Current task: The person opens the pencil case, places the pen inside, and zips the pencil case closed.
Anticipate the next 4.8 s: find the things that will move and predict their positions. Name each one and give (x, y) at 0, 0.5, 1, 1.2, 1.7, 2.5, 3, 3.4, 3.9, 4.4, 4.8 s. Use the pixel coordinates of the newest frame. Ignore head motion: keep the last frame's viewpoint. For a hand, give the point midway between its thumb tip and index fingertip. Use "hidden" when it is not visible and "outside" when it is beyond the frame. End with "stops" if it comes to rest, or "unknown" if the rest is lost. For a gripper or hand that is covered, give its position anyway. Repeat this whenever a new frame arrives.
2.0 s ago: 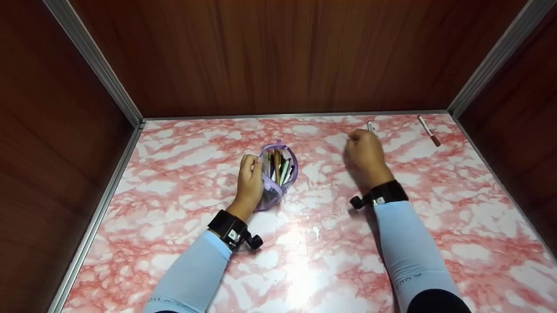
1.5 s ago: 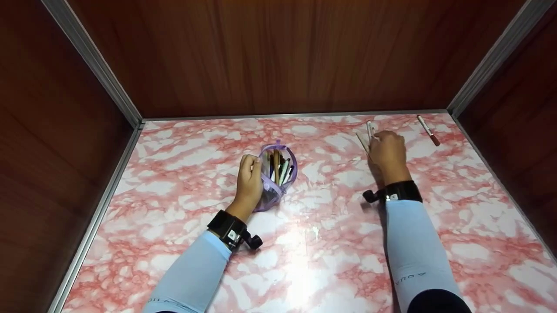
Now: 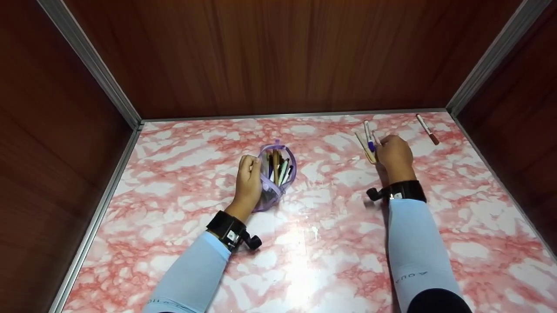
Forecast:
pale pink pen: (377, 139) (385, 132) (371, 136) (361, 138) (352, 128) (294, 151) (273, 172) stops
right hand: (383, 142) (390, 129) (381, 118) (372, 117) (366, 111) (310, 134) (283, 156) (301, 148) (358, 131) (373, 137) (380, 145)

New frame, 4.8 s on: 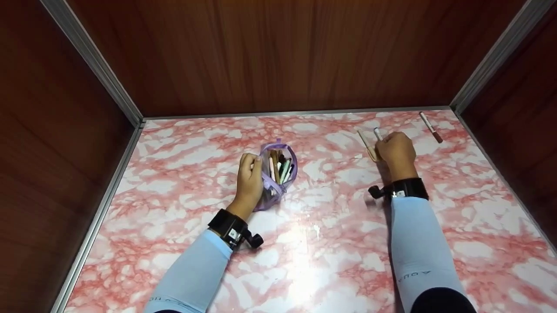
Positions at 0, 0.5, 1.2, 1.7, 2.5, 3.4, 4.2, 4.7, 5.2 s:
white marker with blue cap: (379, 136) (384, 136) (389, 143) (370, 128) (286, 157) (271, 167) stops
beige pen: (367, 146) (367, 146) (367, 146) (367, 146) (367, 146) (367, 146) (360, 134) stops
right hand: (383, 143) (385, 143) (398, 128) (381, 114) (300, 143) (293, 156) (362, 131) (369, 134) (369, 135)

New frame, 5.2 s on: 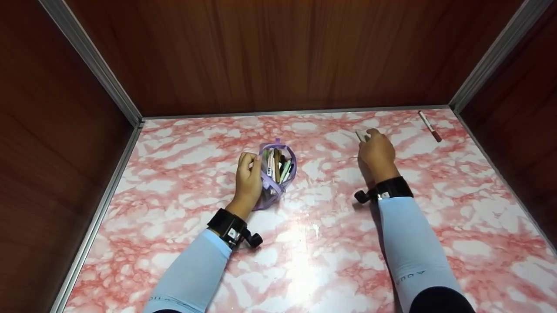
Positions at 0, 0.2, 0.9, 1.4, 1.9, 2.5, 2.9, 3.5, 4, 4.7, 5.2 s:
beige pen: (359, 137) (358, 139) (331, 136) (298, 148) (276, 167) stops
right hand: (368, 134) (367, 129) (340, 118) (313, 134) (287, 154) (290, 158) (316, 142) (372, 124) (419, 131) (427, 139) (427, 143)

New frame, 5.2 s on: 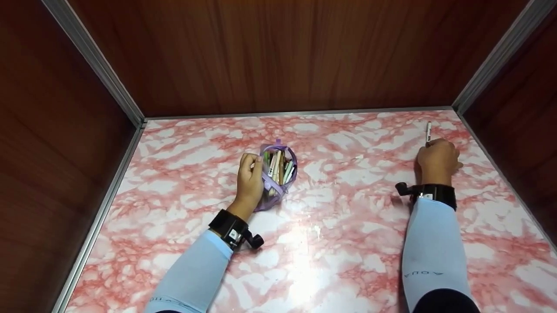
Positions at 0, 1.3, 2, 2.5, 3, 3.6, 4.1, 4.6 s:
purple translucent pencil case: (277, 176) (278, 176) (277, 176) (276, 176) (276, 175) (280, 168) (286, 161) (285, 156)
white marker with red-brown cap: (428, 136) (304, 155) (277, 166) (276, 166) (276, 166) hidden hidden hidden
left hand: (267, 159) (268, 157) (270, 155) (268, 154) (269, 156) (285, 161) (289, 163) (285, 162)
right hand: (430, 144) (327, 139) (295, 154) (296, 164) (286, 189) (293, 172) (297, 163) (294, 158)

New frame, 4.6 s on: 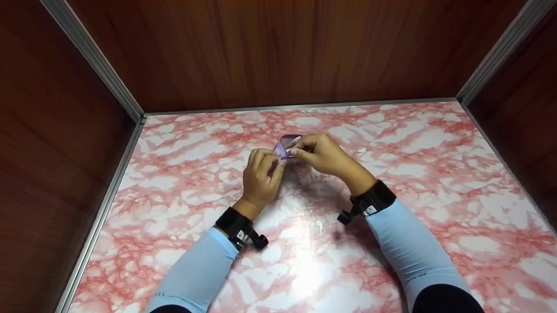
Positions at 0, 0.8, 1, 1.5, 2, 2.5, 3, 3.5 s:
purple translucent pencil case: (286, 150) (290, 151) (291, 150) (295, 151) (299, 152) (305, 149) stops
left hand: (286, 157) (271, 155) (270, 154) (265, 152) (272, 156) (283, 160) (288, 161) (299, 171)
right hand: (296, 152) (310, 136) (316, 131) (341, 120) (346, 122) (342, 129) (321, 143) (322, 148)

